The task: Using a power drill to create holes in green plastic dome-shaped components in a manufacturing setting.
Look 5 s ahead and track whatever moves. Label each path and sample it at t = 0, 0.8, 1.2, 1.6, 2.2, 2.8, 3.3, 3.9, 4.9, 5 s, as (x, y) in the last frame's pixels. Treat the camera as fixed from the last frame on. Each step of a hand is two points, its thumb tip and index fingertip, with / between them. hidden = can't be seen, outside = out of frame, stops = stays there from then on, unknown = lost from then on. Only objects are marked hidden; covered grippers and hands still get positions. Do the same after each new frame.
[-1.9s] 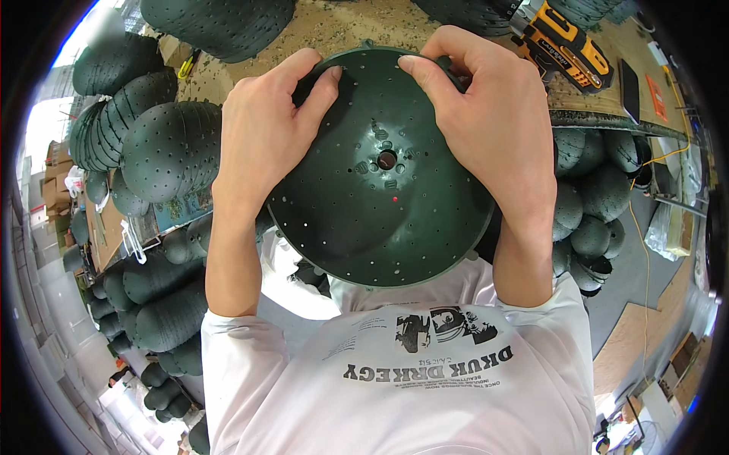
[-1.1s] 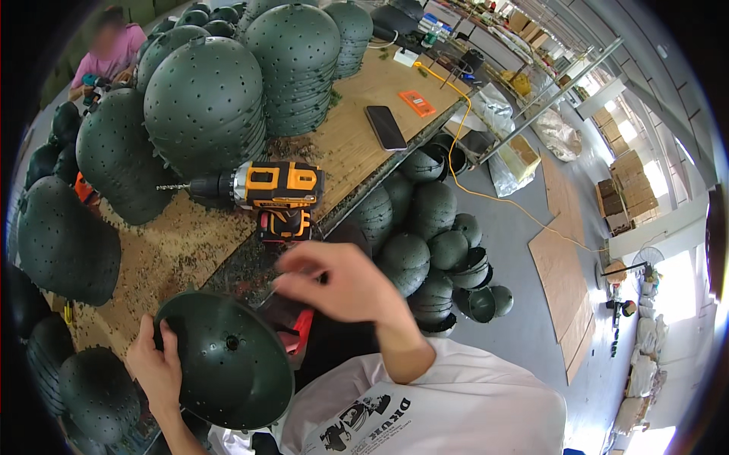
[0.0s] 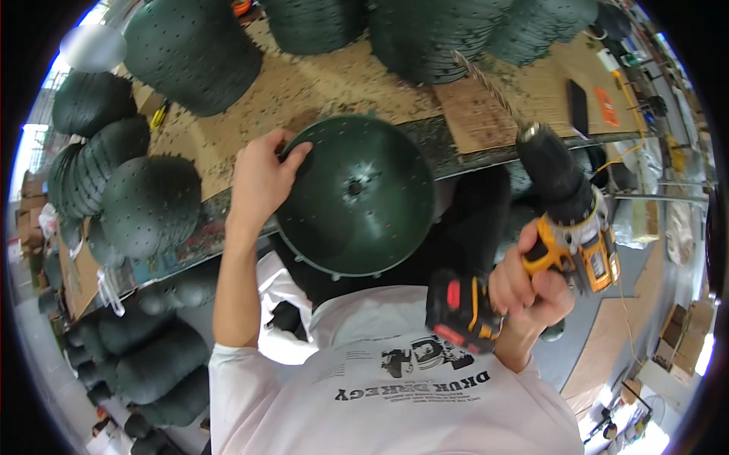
green perforated plastic dome: (354, 195) (377, 180) (384, 174) (405, 174) (405, 178) (335, 162) (315, 182) (326, 182) (339, 179) (338, 178)
yellow and black cordless drill: (564, 239) (433, 247) (437, 244) (428, 242) (424, 254) (547, 243) (538, 109) (533, 110) (534, 103) (533, 98)
left hand: (304, 146)/(290, 148) (317, 160)/(310, 169) (321, 161)/(313, 172) (338, 175)/(332, 171) (328, 179)/(324, 176) (257, 158)/(258, 156) (236, 172)/(238, 177) (255, 158)/(259, 160) (252, 169)/(256, 175) (252, 170)/(255, 177)
right hand: (541, 277)/(524, 237) (399, 273)/(386, 250) (401, 273)/(390, 251) (388, 273)/(384, 269) (379, 276)/(376, 269) (512, 243)/(507, 211) (505, 104)/(516, 97) (494, 104)/(507, 102) (523, 153)/(542, 135) (533, 157)/(548, 142)

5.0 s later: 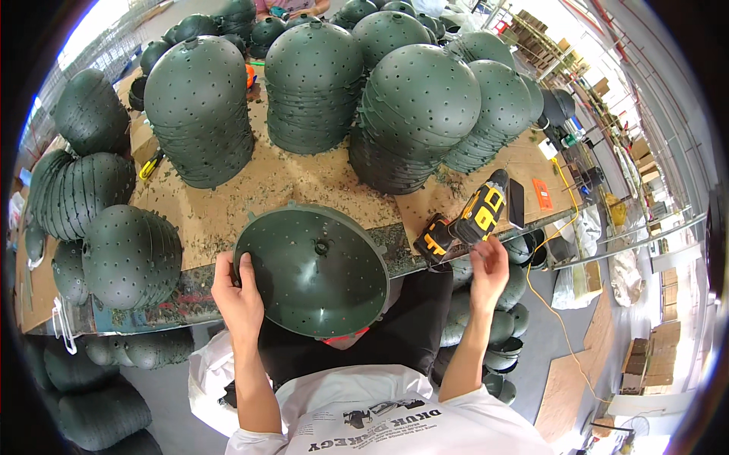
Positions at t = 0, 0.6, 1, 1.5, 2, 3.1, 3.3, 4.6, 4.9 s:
green perforated plastic dome: (312, 271) (393, 310) (423, 301) (524, 66) (504, 88) (501, 89) (499, 100) stops
green perforated plastic dome: (125, 257) (125, 257) (125, 257) (125, 257) (125, 257) (125, 257) (125, 257) (248, 234) (308, 222)
left hand: (246, 254)/(247, 260) (316, 275)/(312, 281) (300, 284)/(306, 275) (205, 333)/(218, 350) (208, 335)/(219, 349) (211, 336)/(217, 332) (187, 338)/(194, 333) (209, 201)/(203, 189) (304, 195)/(302, 186)
right hand: (476, 254)/(489, 240) (438, 298)/(419, 272) (478, 251)/(469, 247) (554, 44)/(561, 54) (515, 61)/(524, 69) (512, 55)/(521, 52) (551, 74)/(550, 64) (441, 251)/(471, 225) (438, 215)/(456, 206)

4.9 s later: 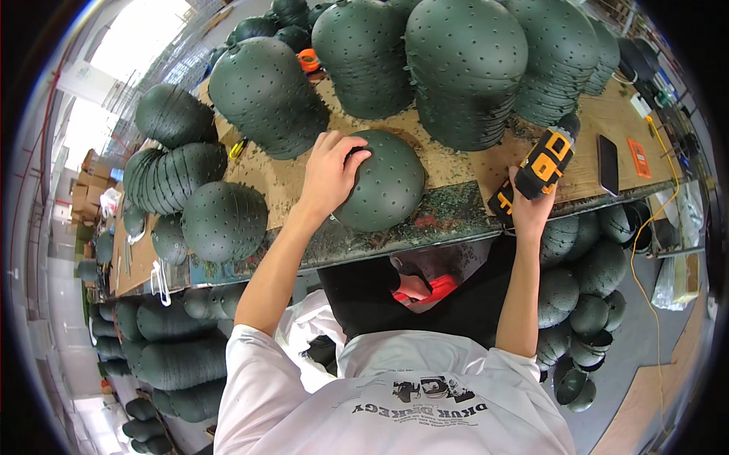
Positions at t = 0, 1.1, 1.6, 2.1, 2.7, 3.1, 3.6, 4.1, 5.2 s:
yellow and black cordless drill: (543, 163) (468, 299) (452, 299) (453, 298) (449, 297) (444, 293) (435, 281) (438, 289) (472, 236)
green perforated plastic dome: (376, 180) (387, 178) (384, 179) (386, 179) (388, 180) (383, 177) (385, 180) (385, 178) (392, 175)
left hand: (363, 154)/(361, 146) (390, 154)/(378, 127) (385, 153)/(375, 128) (387, 154)/(377, 128) (388, 158)/(379, 131) (386, 154)/(377, 128) (388, 155)/(380, 131) (389, 156)/(381, 131) (408, 217)/(370, 166)
right hand: (512, 170)/(532, 160) (442, 307)/(444, 294) (434, 309)/(432, 303) (432, 307)/(433, 297) (431, 313)/(435, 292) (432, 300)/(436, 285) (417, 293)/(428, 268) (424, 303)/(433, 277) (481, 261)/(479, 238)

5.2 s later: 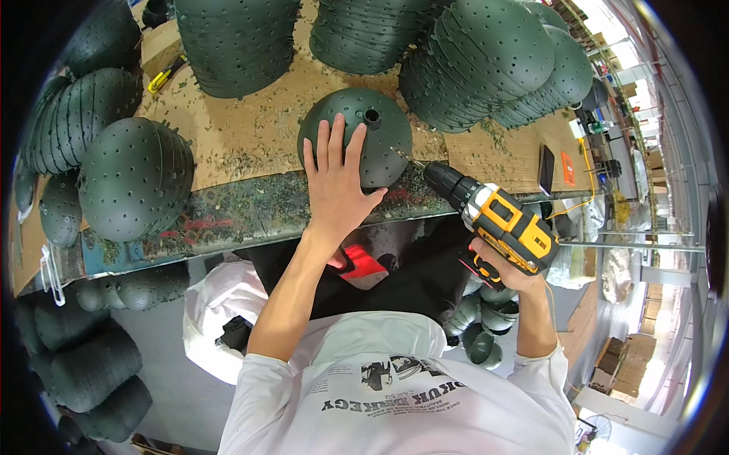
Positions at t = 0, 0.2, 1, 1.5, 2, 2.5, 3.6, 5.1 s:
yellow and black cordless drill: (503, 225) (507, 215) (515, 202) (512, 194) (483, 177) (536, 192) (512, 191) (481, 195)
green perforated plastic dome: (354, 139) (353, 139) (351, 139) (351, 138) (349, 141) (359, 140) (372, 136) (341, 129)
left hand: (380, 188)/(361, 125) (381, 190)/(362, 126) (384, 194)/(373, 129) (385, 194)/(375, 132) (389, 193)/(377, 130) (382, 190)/(373, 129) (370, 117)/(357, 103) (362, 151)/(347, 79)
right hand: (474, 243)/(477, 222) (479, 237)/(479, 215) (502, 232)/(494, 213) (509, 231)/(496, 181) (500, 212)/(490, 165) (507, 200)/(504, 190) (488, 197)/(487, 178) (470, 216)/(467, 195)

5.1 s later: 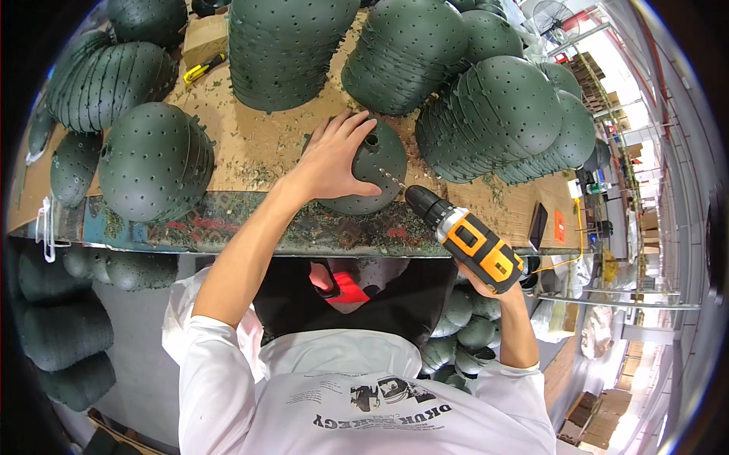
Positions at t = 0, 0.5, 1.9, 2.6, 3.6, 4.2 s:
yellow and black cordless drill: (473, 245) (482, 242) (528, 228) (411, 299) (401, 299) (391, 304)
green perforated plastic dome: (358, 164) hidden (365, 166) (360, 167) (359, 165) (372, 170)
right hand: (460, 262)/(461, 243) (469, 262)/(470, 247) (511, 260)/(509, 238) (397, 308)/(403, 287) (391, 305)/(396, 282) (380, 300)/(387, 289)

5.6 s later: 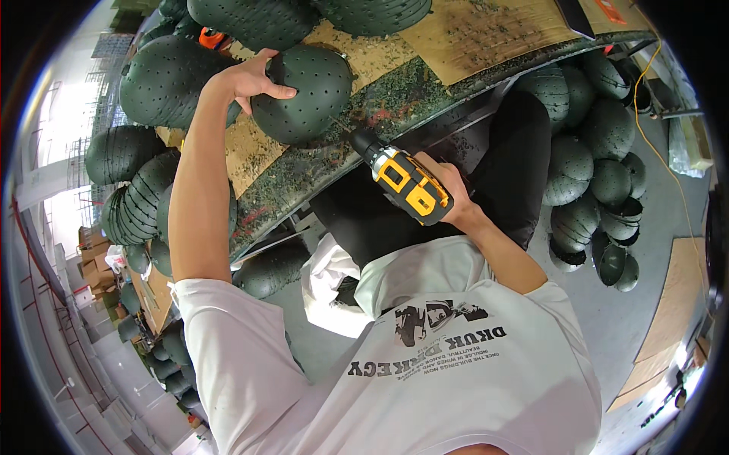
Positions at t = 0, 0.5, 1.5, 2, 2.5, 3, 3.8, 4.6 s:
yellow and black cordless drill: (407, 182) (411, 188) (423, 198) (414, 187) (429, 195) (423, 187) (412, 171) (521, 189)
right hand: (403, 197)/(411, 174) (405, 198)/(405, 175) (413, 198)/(417, 183) (406, 187)/(407, 174) (416, 195)/(417, 179) (413, 190)/(413, 174) (401, 183)/(401, 166) (484, 194)/(486, 180)

